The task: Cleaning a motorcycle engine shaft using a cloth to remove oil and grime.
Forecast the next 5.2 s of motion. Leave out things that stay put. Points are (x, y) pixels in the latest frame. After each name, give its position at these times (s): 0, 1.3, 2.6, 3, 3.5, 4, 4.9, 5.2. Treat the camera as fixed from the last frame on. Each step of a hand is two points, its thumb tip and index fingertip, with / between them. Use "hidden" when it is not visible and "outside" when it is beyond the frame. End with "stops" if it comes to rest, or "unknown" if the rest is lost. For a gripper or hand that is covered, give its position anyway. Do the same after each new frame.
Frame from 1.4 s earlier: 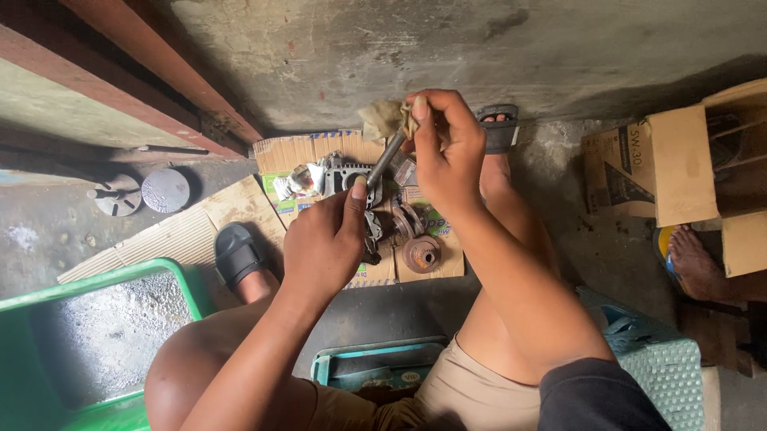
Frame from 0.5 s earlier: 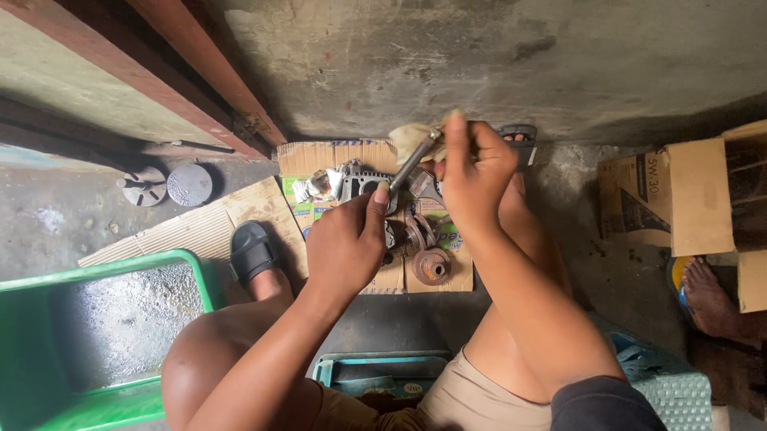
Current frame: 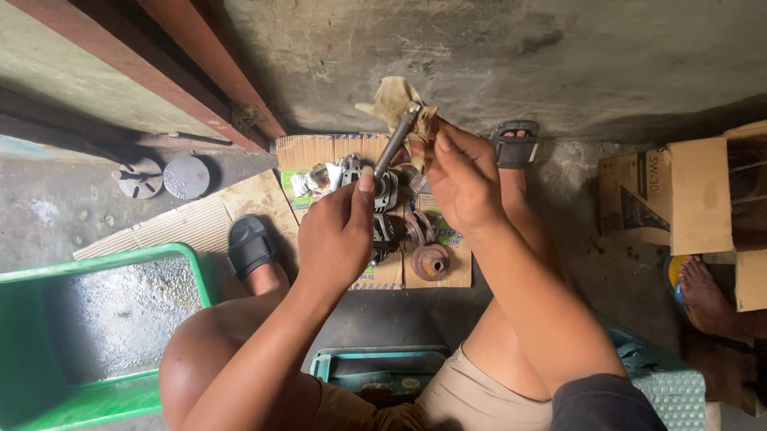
metal engine shaft with lever arm: (382, 165) (415, 189) (356, 175) (370, 182) (373, 170) (368, 164) (407, 184) (422, 205)
stained beige cloth: (401, 113) (459, 123) (363, 160) (398, 136) (380, 170) (413, 136) (414, 171) (493, 124)
left hand: (361, 172)/(372, 226) (392, 195)/(395, 253) (321, 172)/(365, 222) (345, 189)/(361, 235) (348, 208)/(360, 209) (344, 177)/(366, 233) (387, 195)/(382, 240) (399, 215)/(385, 257)
right hand: (441, 136)/(417, 139) (471, 121)/(474, 139) (365, 177)/(366, 179) (402, 152)/(402, 144) (388, 188)/(385, 177) (436, 136)/(425, 124) (421, 173)/(406, 186) (494, 127)/(480, 119)

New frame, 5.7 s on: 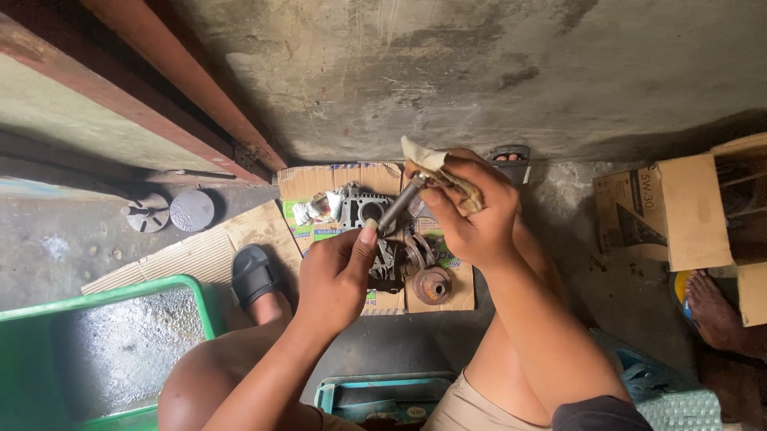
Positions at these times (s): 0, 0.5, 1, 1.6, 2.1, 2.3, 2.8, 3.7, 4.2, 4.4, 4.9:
metal engine shaft with lever arm: (388, 215) (378, 217) (376, 201) (381, 199) (390, 216) (388, 221) (384, 216) (385, 228) (375, 214) (374, 211) (366, 204)
stained beige cloth: (436, 169) (422, 176) (422, 171) (399, 169) (429, 173) (432, 183) (424, 193) (426, 209) (424, 189) (424, 190) (426, 176)
left hand: (364, 225)/(367, 279) (356, 229)/(361, 276) (358, 221)/(358, 262) (366, 216)/(365, 247) (368, 224)/(374, 263) (367, 227)/(379, 270) (365, 228)/(363, 266) (365, 233)/(354, 266) (354, 229)/(335, 246) (359, 225)/(341, 242) (358, 220)/(341, 245)
right hand: (415, 185)/(418, 165) (406, 178)/(409, 174) (405, 171)/(416, 174) (419, 198)/(394, 172) (460, 199)/(438, 184) (457, 210)/(444, 189) (426, 196)/(416, 182) (422, 202)/(429, 202) (419, 182)/(424, 187) (420, 177)/(423, 194) (431, 167)/(431, 168)

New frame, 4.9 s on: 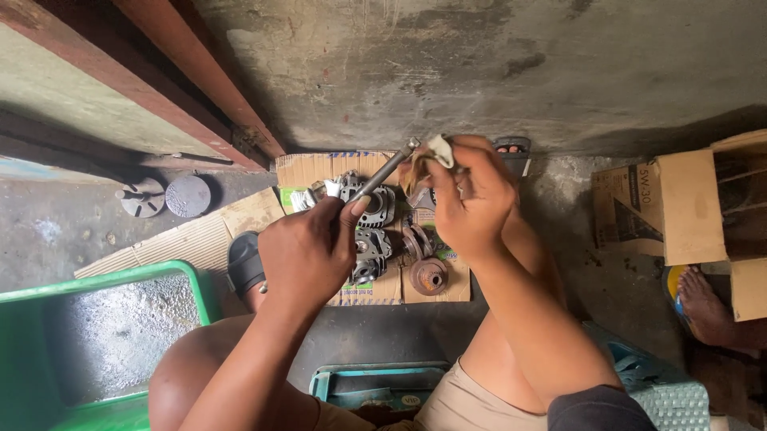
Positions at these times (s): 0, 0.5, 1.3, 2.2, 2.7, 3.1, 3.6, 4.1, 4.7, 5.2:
metal engine shaft with lever arm: (368, 188) (370, 194) (379, 202) (387, 202) (384, 201) (389, 197) (369, 172) (354, 188) (346, 216) (320, 206)
stained beige cloth: (430, 160) (414, 170) (443, 181) (431, 181) (427, 178) (395, 182) (361, 176) (359, 182) hidden hidden
left hand: (360, 204)/(342, 230) (362, 210)/(344, 232) (365, 220)/(354, 250) (371, 224)/(361, 256) (369, 220)/(361, 254) (373, 215)/(364, 249) (356, 193)/(364, 226) (326, 192)/(319, 166) (349, 204)/(349, 193) (326, 188)/(308, 190)
right hand: (436, 151)/(435, 153) (421, 169)/(420, 164) (443, 181)/(449, 176) (431, 181)/(434, 176) (427, 180)/(429, 171) (405, 196)/(387, 188) (373, 179)/(364, 193) (373, 181)/(361, 200) (358, 210)/(339, 222) (332, 219)/(333, 215)

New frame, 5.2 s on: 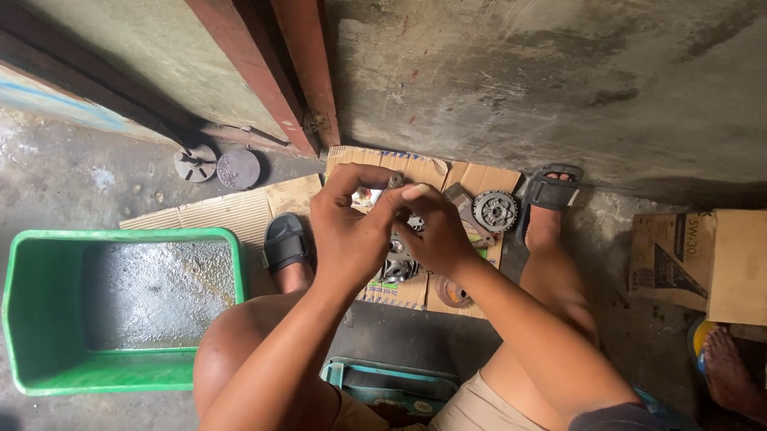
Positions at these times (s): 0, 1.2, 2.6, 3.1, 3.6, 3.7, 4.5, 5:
metal engine shaft with lever arm: (393, 201) (399, 203) (392, 202) (406, 221) (502, 157) (502, 161) (488, 199) (483, 194)
stained beige cloth: hidden hidden (402, 225) (402, 254) (476, 177) (474, 178) (564, 161) (538, 162)
left hand: (415, 185)/(397, 184) (400, 183)/(421, 194) (384, 167)/(371, 165) (413, 184)/(431, 197) (461, 219)/(447, 189) (462, 210)/(451, 188) (428, 217)/(447, 224) (424, 210)/(444, 226)
right hand: (393, 215)/(396, 212) (381, 242)/(389, 255) (391, 226)/(395, 213) (391, 249)/(397, 258) (478, 160)/(455, 183) (477, 166)/(456, 186) (591, 162)/(556, 170) (547, 153)/(520, 180)

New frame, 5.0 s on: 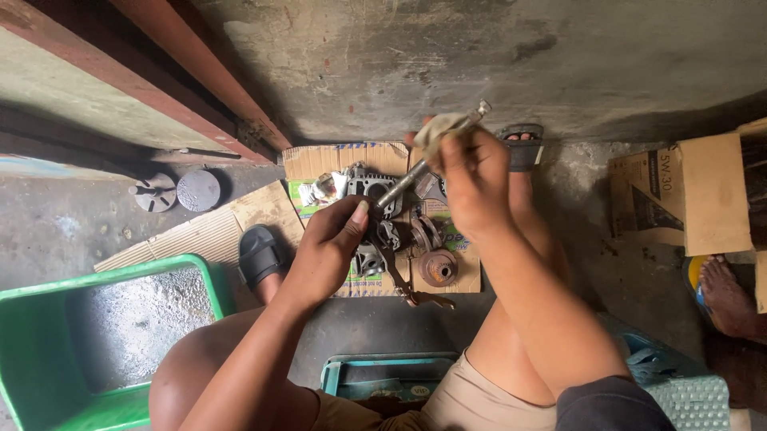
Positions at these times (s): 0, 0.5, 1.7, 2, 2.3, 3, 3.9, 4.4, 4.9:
metal engine shaft with lever arm: (413, 175) (391, 156) (412, 170) (422, 162) (424, 187) (425, 162) (427, 161) (423, 169) (418, 187)
stained beige cloth: (441, 134) (370, 178) (369, 196) (385, 192) (464, 140) (415, 164) (420, 157) (394, 185) (484, 132)
left hand: (356, 202)/(383, 214) (343, 196)/(373, 192) (361, 212)/(380, 236) (360, 210)/(384, 238) (360, 222)/(386, 235) (387, 215)/(370, 193) (386, 218)/(371, 192) (367, 211)/(378, 200) (361, 217)/(369, 203)
right hand: (444, 124)/(431, 156) (361, 199)/(355, 173) (366, 215)/(364, 197) (378, 208)/(384, 188) (456, 153)/(460, 142) (395, 165)/(403, 177) (406, 163)/(417, 168) (381, 188)/(388, 188) (493, 128)/(485, 133)

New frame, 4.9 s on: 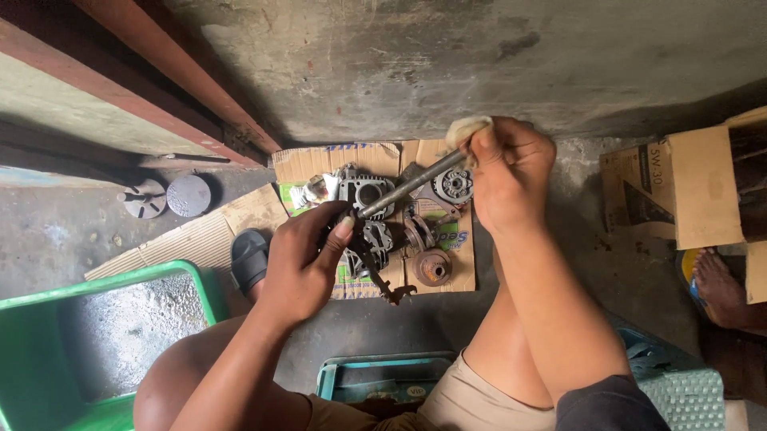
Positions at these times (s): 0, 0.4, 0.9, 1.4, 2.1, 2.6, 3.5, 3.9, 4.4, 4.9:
metal engine shaft with lever arm: (404, 189) (397, 185) (385, 182) (387, 191) (384, 168) (360, 154) (377, 174) (376, 174) (387, 166) (398, 185)
stained beige cloth: (469, 133) (495, 112) (456, 123) (465, 138) (443, 116) (321, 192) (470, 95) (403, 140) (356, 185) (480, 122)
left hand: (346, 220)/(355, 206) (338, 217)/(345, 210) (319, 216)/(336, 218) (332, 217)/(339, 233) (334, 199)/(348, 207) (306, 199)/(326, 207) (316, 209)/(331, 229) (321, 204)/(340, 242) (334, 208)/(341, 205) (340, 217)/(346, 210)
right hand: (476, 128)/(469, 133) (499, 109)/(489, 108) (447, 145)/(445, 127) (467, 128)/(468, 132) (436, 124)/(434, 110) (340, 210)/(330, 200) (485, 104)/(471, 99) (404, 166)/(396, 133) (349, 202)/(355, 203) (502, 104)/(490, 114)

